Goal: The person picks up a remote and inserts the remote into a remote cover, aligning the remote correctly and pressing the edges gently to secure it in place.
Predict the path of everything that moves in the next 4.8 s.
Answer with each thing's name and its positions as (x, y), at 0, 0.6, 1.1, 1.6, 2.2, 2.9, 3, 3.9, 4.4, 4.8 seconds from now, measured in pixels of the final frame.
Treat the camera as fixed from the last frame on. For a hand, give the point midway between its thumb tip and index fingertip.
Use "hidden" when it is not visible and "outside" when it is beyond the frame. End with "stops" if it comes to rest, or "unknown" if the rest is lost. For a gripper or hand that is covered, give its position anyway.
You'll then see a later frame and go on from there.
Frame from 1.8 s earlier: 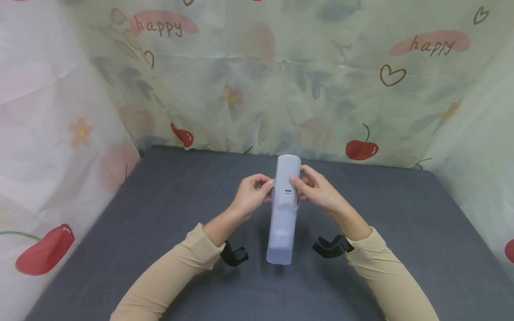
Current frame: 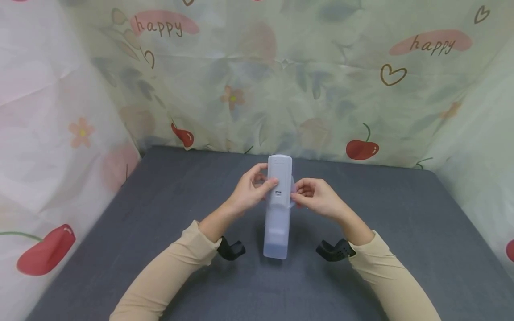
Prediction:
white remote control: (278, 200) (278, 200) (280, 200) (280, 201) (279, 198) (287, 194) (287, 194) (286, 199) (286, 186) (284, 183)
translucent silicone remote cover: (278, 218) (278, 217) (280, 217) (279, 217) (278, 213) (282, 209) (283, 208) (283, 212) (282, 195) (279, 179)
right hand: (291, 194) (292, 190) (292, 183) (293, 183) (290, 180) (296, 167) (297, 166) (292, 167) (294, 167) (289, 181)

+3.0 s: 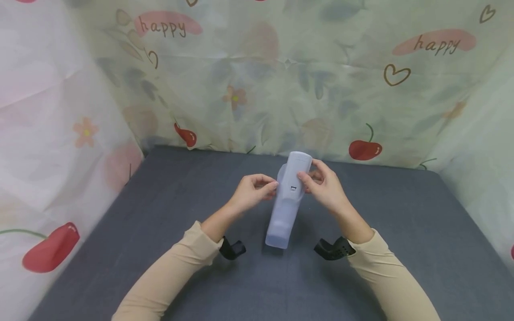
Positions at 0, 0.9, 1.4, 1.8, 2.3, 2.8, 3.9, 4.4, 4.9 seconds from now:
white remote control: (289, 194) (288, 199) (288, 186) (287, 183) (277, 188) (284, 193) (277, 201) (277, 198) (279, 196)
translucent silicone remote cover: (285, 208) (286, 212) (284, 195) (281, 179) (277, 180) (285, 185) (277, 194) (277, 192) (280, 189)
right hand: (299, 167) (294, 167) (297, 167) (292, 181) (287, 199) (293, 182) (288, 192) (288, 193) (290, 188)

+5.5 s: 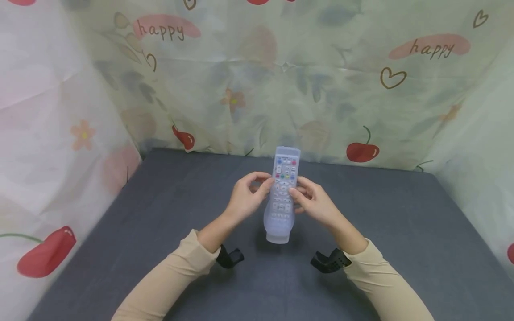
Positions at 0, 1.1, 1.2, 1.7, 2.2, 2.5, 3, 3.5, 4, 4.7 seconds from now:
white remote control: (283, 198) (282, 201) (282, 200) (283, 202) (285, 201) (283, 205) (278, 204) (277, 210) (276, 208) (275, 205)
translucent silicone remote cover: (284, 191) (283, 195) (283, 194) (284, 196) (285, 195) (283, 199) (278, 198) (277, 203) stops
right hand: (286, 183) (287, 187) (288, 185) (289, 185) (288, 184) (285, 186) (286, 186) (291, 190) stops

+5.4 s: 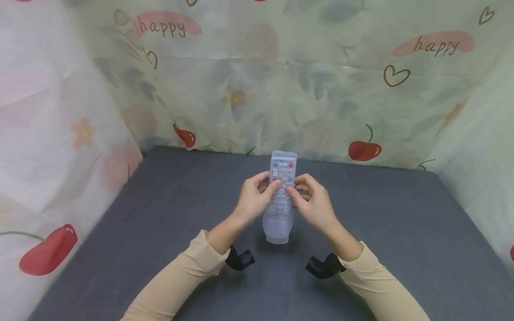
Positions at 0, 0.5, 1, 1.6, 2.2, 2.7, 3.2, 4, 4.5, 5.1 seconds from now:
white remote control: (280, 200) (281, 204) (283, 209) (284, 208) (285, 208) (291, 205) (287, 202) (285, 208) (280, 211) (278, 213)
translucent silicone remote cover: (280, 194) (281, 199) (283, 205) (285, 204) (285, 205) (290, 201) (287, 197) (285, 204) (280, 207) (278, 208)
left hand: (279, 176) (273, 180) (270, 187) (274, 188) (275, 192) (278, 190) (273, 187) (278, 181) stops
right hand: (287, 187) (287, 187) (287, 190) (290, 191) (292, 191) (294, 186) (285, 189) (281, 200) (289, 190) (293, 192)

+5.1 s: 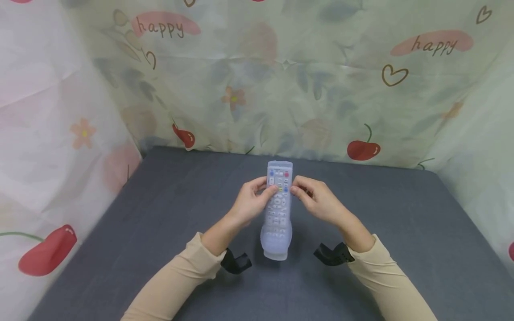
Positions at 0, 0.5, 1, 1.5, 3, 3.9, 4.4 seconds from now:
left hand: (277, 182) (275, 179) (273, 176) (275, 177) (272, 188) (271, 194) (271, 194)
right hand: (291, 192) (289, 196) (288, 197) (283, 192) (285, 191) (286, 188) (279, 196)

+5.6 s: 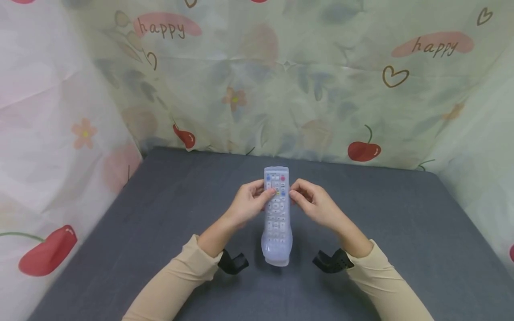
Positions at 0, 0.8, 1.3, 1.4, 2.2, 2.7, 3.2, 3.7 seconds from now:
white remote control: (277, 218) (274, 213) (275, 208) (275, 207) (283, 207) stops
translucent silicone remote cover: (277, 214) (274, 210) (275, 206) (275, 206) (283, 204) stops

